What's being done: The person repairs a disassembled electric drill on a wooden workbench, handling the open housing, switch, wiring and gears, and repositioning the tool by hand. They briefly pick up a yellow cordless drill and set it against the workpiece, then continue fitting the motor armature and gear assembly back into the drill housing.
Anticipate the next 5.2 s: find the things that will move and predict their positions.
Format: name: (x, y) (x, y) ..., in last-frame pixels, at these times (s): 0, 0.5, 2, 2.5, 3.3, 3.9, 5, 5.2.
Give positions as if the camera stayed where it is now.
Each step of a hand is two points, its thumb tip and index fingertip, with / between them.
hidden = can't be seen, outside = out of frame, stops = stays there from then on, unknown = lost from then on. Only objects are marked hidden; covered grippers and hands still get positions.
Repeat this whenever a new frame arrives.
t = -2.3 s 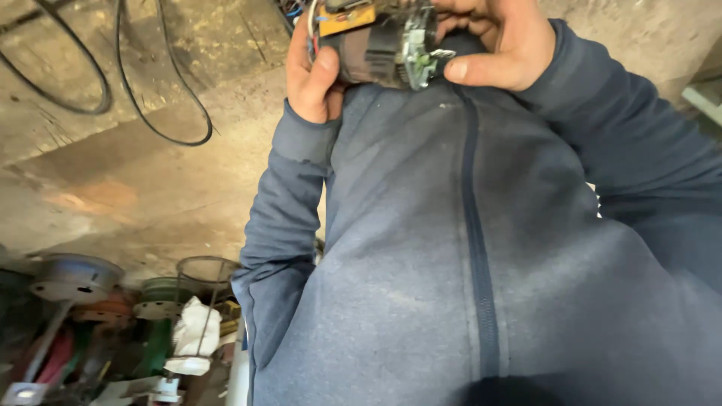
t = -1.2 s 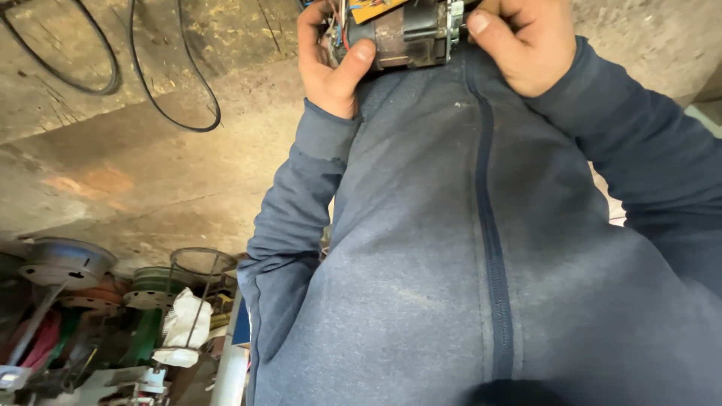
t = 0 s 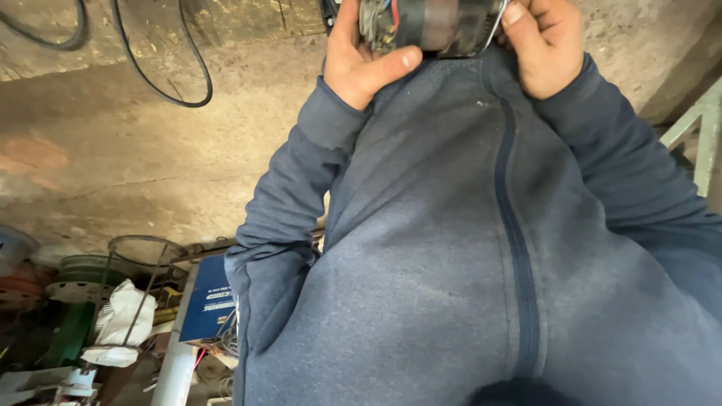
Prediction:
drill motor assembly with wires: (434, 23) (424, 21) (424, 10) (423, 14) (420, 11) (416, 11) (411, 11) (434, 5)
left hand: (412, 56)/outside (464, 53)/outside (465, 40)/outside (463, 42)/outside (463, 43)/outside (458, 43)/outside (442, 54)/outside (423, 55)/outside
right hand: (513, 10)/(505, 36) (506, 11)/(495, 11) (513, 5)/(508, 3) (513, 11)/(507, 4) (517, 10)/outside (513, 9)/outside (525, 12)/(514, 2) (535, 18)/(539, 14)

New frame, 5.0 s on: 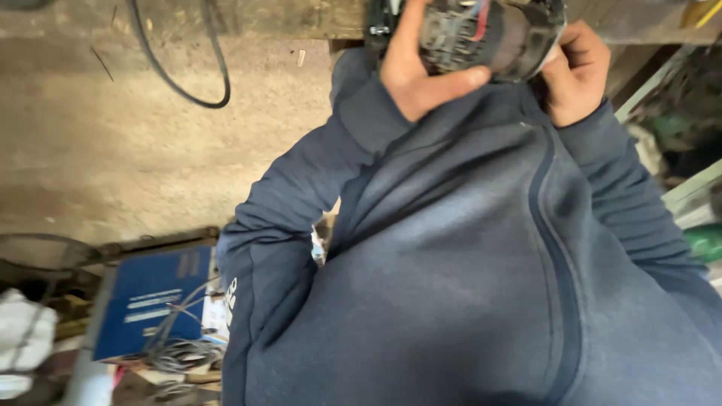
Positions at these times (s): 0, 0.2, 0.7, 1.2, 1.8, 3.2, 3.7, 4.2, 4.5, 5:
drill motor assembly with wires: (491, 36) (547, 40) (709, 49) outside outside (546, 37) outside stops
metal drill chuck with spindle and gear: hidden hidden hidden hidden hidden hidden hidden (692, 69) (717, 73) outside
left hand: (481, 79)/outside (463, 77)/outside (437, 66)/outside (435, 65)/outside (444, 74)/outside (407, 13)/(379, 7) (532, 46)/(494, 46) (585, 35)/(573, 24) (599, 42)/(600, 11) (605, 48)/(611, 8)
right hand: (554, 51)/(542, 38) (564, 60)/(566, 56) (542, 81)/(556, 81) (549, 84)/(559, 75) (562, 82)/(539, 95) (552, 57)/(576, 52) unknown

